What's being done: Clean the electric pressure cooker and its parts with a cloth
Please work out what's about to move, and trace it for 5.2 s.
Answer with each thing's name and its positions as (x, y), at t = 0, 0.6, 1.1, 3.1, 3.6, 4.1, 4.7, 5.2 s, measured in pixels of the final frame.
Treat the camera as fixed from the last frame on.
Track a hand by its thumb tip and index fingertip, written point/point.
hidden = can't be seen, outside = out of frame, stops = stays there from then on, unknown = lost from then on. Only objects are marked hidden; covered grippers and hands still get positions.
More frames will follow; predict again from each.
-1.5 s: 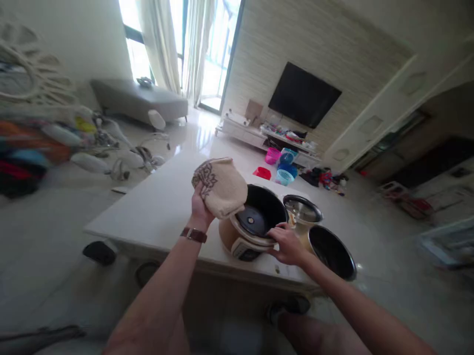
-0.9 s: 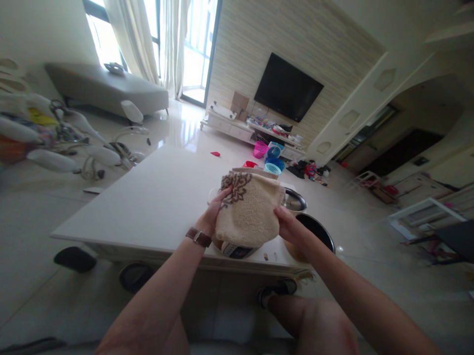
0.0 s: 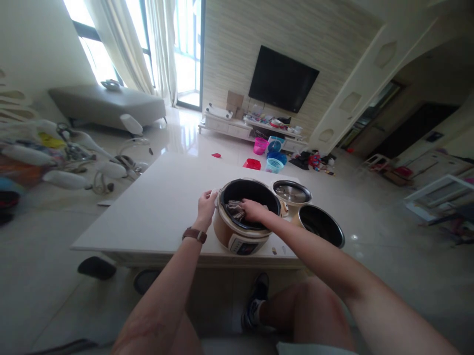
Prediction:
beige patterned cloth: (236, 209) (234, 209) (233, 209) (233, 193) (260, 202) (258, 198) (240, 206) (266, 205)

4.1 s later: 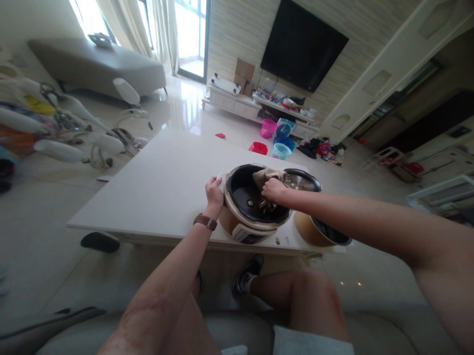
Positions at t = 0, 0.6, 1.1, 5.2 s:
beige patterned cloth: (267, 187) (247, 195) (275, 196) (269, 183)
left hand: (220, 177)/(221, 182) (221, 176)/(220, 182) (221, 176)/(221, 183) (273, 179)/(272, 173)
right hand: (271, 200)/(270, 203) (246, 208)/(241, 204) (273, 213)/(270, 213) unknown

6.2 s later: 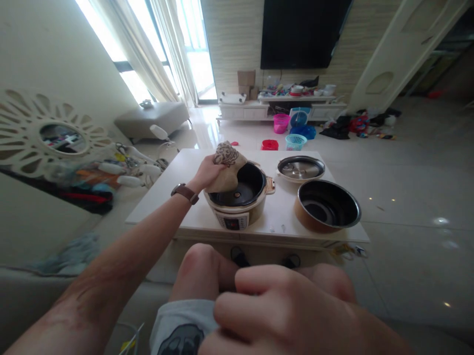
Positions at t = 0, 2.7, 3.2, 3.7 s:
beige patterned cloth: (226, 169) hidden (245, 193) (251, 178)
right hand: outside/(249, 353) (273, 196)/(271, 192) (272, 196)/(270, 190) (270, 196)/(270, 188)

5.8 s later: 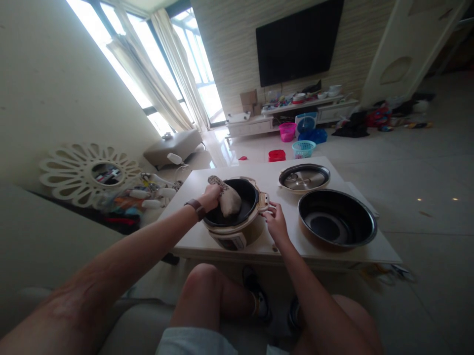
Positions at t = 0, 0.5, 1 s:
beige patterned cloth: (226, 197) (249, 199) (228, 216)
left hand: (229, 189)/(229, 188) (245, 207)/(249, 209) (219, 218)/(220, 219)

